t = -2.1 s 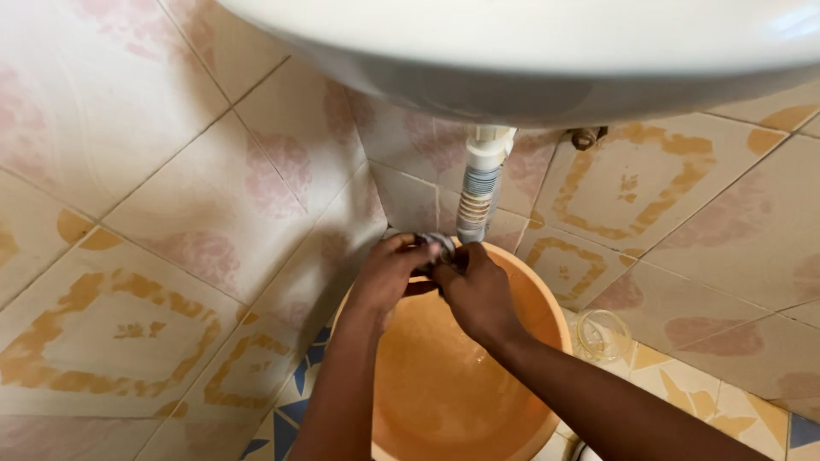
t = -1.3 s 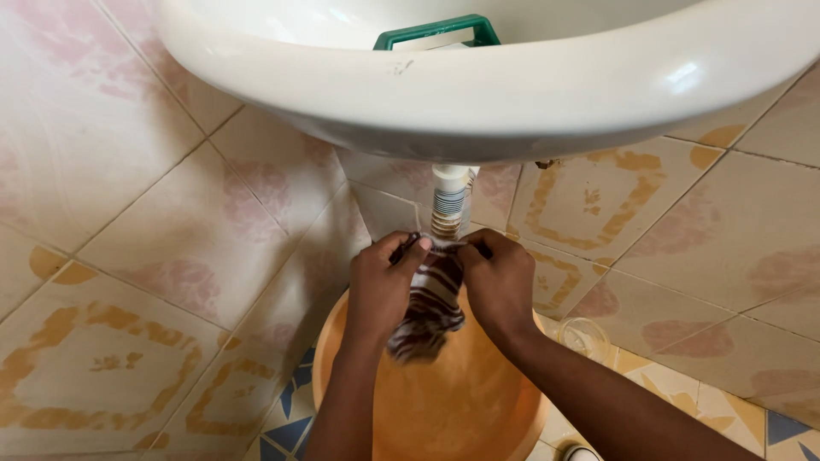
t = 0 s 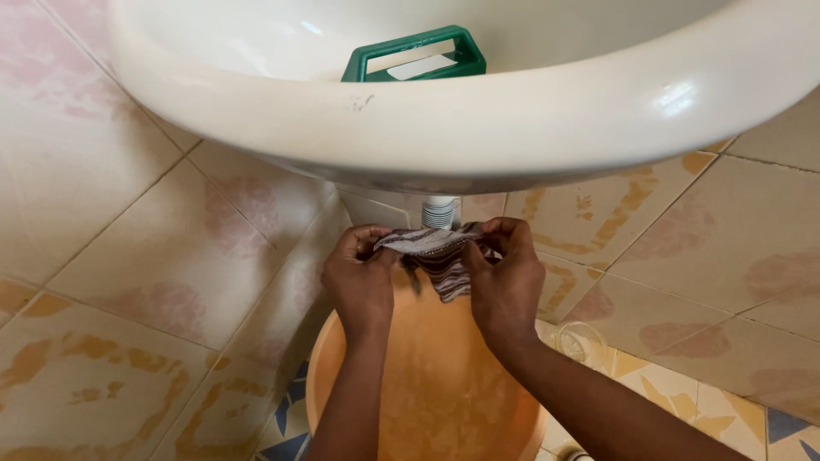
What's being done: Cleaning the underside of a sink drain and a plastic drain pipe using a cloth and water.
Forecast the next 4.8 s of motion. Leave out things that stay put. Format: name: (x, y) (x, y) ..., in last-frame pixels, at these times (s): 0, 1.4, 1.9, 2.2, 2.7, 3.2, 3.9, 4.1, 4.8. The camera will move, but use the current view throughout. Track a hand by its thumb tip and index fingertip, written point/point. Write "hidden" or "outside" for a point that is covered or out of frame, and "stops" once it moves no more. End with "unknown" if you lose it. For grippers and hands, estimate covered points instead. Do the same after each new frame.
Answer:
maroon and white striped cloth: (436, 254) (433, 256) (427, 256) (425, 260) (420, 259) (409, 243) (404, 239) (409, 277) (431, 315)
left hand: (390, 248)/(388, 234) (416, 245)/(417, 224) (413, 245)/(419, 224) (408, 247)/(411, 230) (406, 250)/(415, 231) (397, 249)/(410, 232) (392, 247)/(403, 241) (380, 241)/(396, 241) (394, 237)/(409, 221)
right hand: (470, 244)/(486, 231) (449, 261)/(456, 256) (443, 259)/(450, 255) (441, 262)/(448, 252) (429, 264)/(444, 251) (415, 284)/(425, 253) (421, 276)/(420, 246) (441, 289)/(441, 274) (444, 284)/(433, 285)

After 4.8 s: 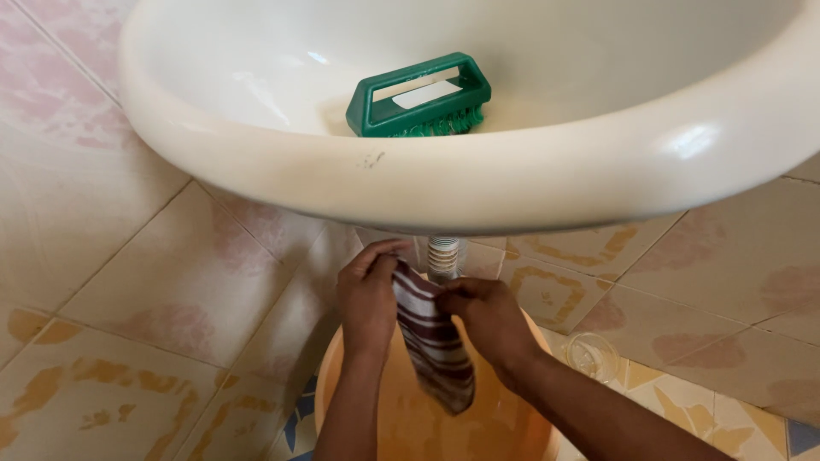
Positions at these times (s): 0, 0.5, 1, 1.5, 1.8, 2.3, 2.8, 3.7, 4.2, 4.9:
maroon and white striped cloth: (433, 337) (439, 322) (440, 296) (449, 295) (437, 288) (443, 289) (441, 286) (440, 284) (435, 287) (445, 296)
left hand: (395, 258)/(409, 242) (435, 288)/(419, 278) (422, 251)/(418, 249) (428, 253)/(426, 258) (417, 243)/(413, 246) (422, 244)/(420, 240) (420, 242)/(415, 235) (417, 242)/(415, 237) (406, 240)/(397, 236) (403, 233)/(389, 225)
right hand: (446, 305)/(435, 305) (470, 275)/(467, 275) (462, 253)/(462, 249) (467, 245)/(463, 249) (458, 248)/(460, 250) (468, 244)/(475, 237) (462, 248)/(467, 241) (464, 255)/(460, 253) (454, 257)/(462, 258) (468, 264)/(462, 268)

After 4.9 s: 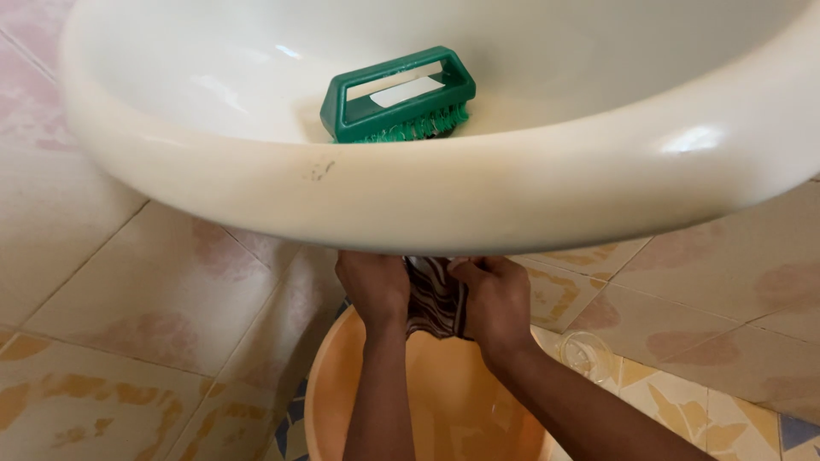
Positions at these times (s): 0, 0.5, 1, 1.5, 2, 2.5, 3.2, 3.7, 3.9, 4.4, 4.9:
maroon and white striped cloth: (434, 298) (428, 291) (424, 285) (426, 287) (418, 296) (404, 316) (424, 308) (432, 297) (426, 312) (426, 303) (428, 302)
left hand: (390, 231)/(375, 224) (390, 234)/(400, 250) (402, 252)/(395, 237) (397, 245)/(388, 238) (395, 247)/(385, 232) (408, 270)/(403, 258) (410, 258)/(410, 247) (422, 252)/(413, 256) (419, 248)/(409, 252) (420, 256)/(416, 247) (428, 263)/(419, 244)
right hand: (459, 265)/(452, 268) (469, 234)/(467, 236) (457, 234)/(459, 245) (454, 239)/(459, 243) (461, 262)/(455, 270) (427, 275)/(421, 278) (460, 249)/(457, 250) (465, 239)/(471, 237) (452, 247)/(458, 252) (451, 265)/(441, 271) (459, 246)/(452, 258)

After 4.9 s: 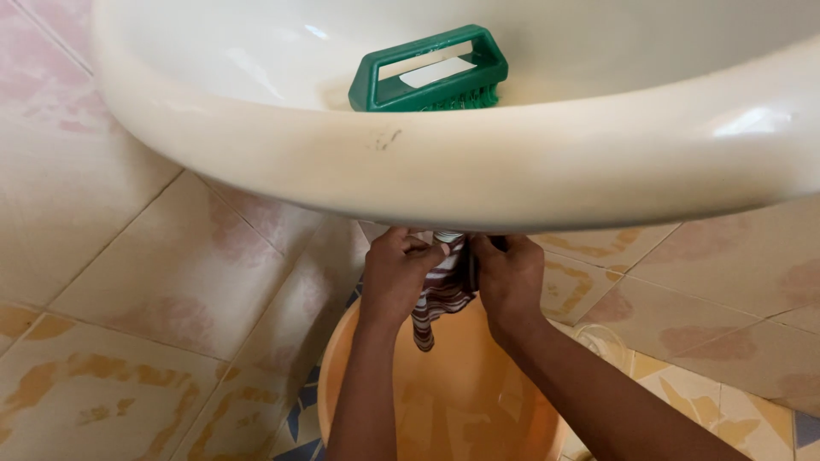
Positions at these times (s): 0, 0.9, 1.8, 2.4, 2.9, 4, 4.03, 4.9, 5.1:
maroon and white striped cloth: (443, 287) (441, 284) (422, 320) (438, 261) (442, 266) (442, 269) (443, 268) (446, 281) (437, 278)
left hand: (444, 248)/(434, 229) (437, 246)/(434, 228) (432, 273)/(424, 260) (429, 255)/(433, 227) (430, 252)/(429, 230) (421, 252)/(427, 225) (422, 249)/(428, 224) (426, 221)/(432, 219) (425, 222)/(432, 220)
right hand: (476, 231)/(467, 243) (475, 231)/(466, 238) (456, 262)/(435, 253) (461, 249)/(453, 240) (459, 256)/(451, 245) (464, 245)/(458, 241) (464, 246)/(458, 240) (479, 222)/(476, 229) (481, 231)/(484, 235)

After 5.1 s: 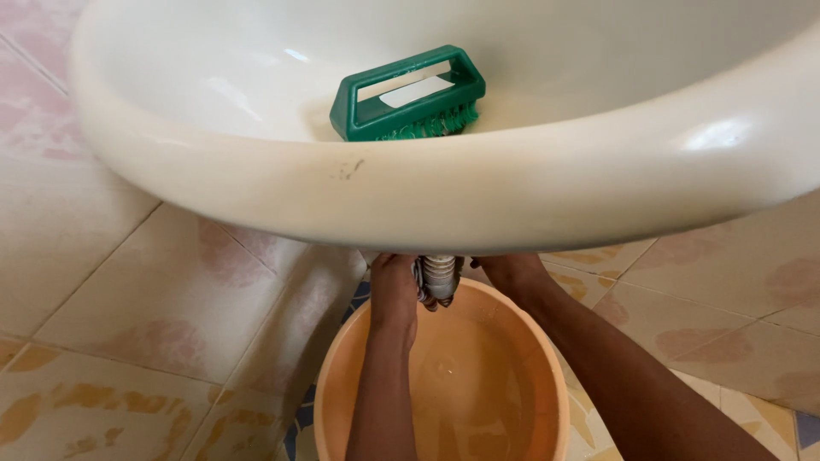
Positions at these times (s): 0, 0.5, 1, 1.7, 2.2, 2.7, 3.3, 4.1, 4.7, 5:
left hand: (413, 238)/(421, 235) (419, 243)/(425, 240) (419, 242)/(423, 242) (419, 246)/(426, 237) (432, 253)/(433, 238) (425, 257)/(429, 247) (423, 254)/(423, 241) (422, 257)/(420, 248) (420, 256)/(420, 245) (412, 253)/(414, 243)
right hand: (471, 245)/(473, 248) (471, 235)/(471, 244) (468, 239)/(464, 239) (470, 237)/(470, 238) (456, 254)/(459, 247) (448, 258)/(454, 253) (451, 255)/(453, 246) (445, 255)/(449, 248) stops

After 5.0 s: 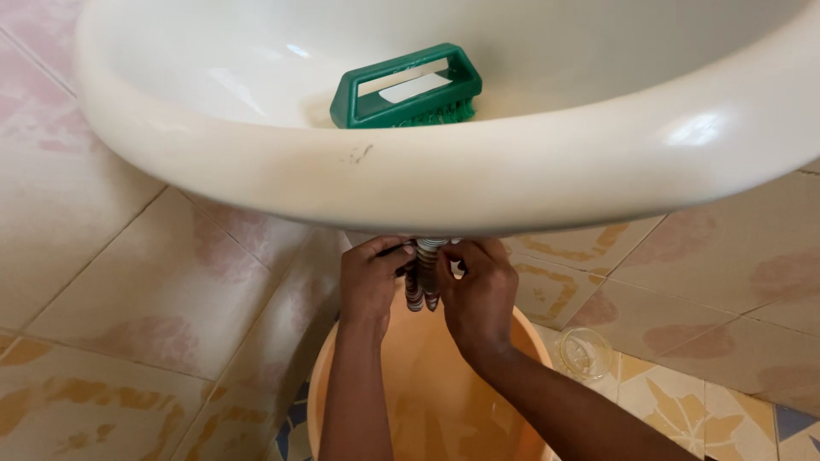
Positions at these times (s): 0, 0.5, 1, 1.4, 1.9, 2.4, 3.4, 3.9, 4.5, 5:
maroon and white striped cloth: (422, 280) (424, 277) (422, 290) (406, 294) (414, 295) (423, 302) (438, 328) (436, 301) (440, 290) (435, 282)
right hand: (447, 253)/(449, 250) (456, 243)/(460, 239) (457, 244)/(462, 240) (457, 240)/(464, 239) (455, 241)/(463, 238) (460, 237)/(467, 246) (445, 271)/(435, 265) (458, 258)/(451, 266) (457, 248)/(460, 253) (456, 249)/(460, 253)

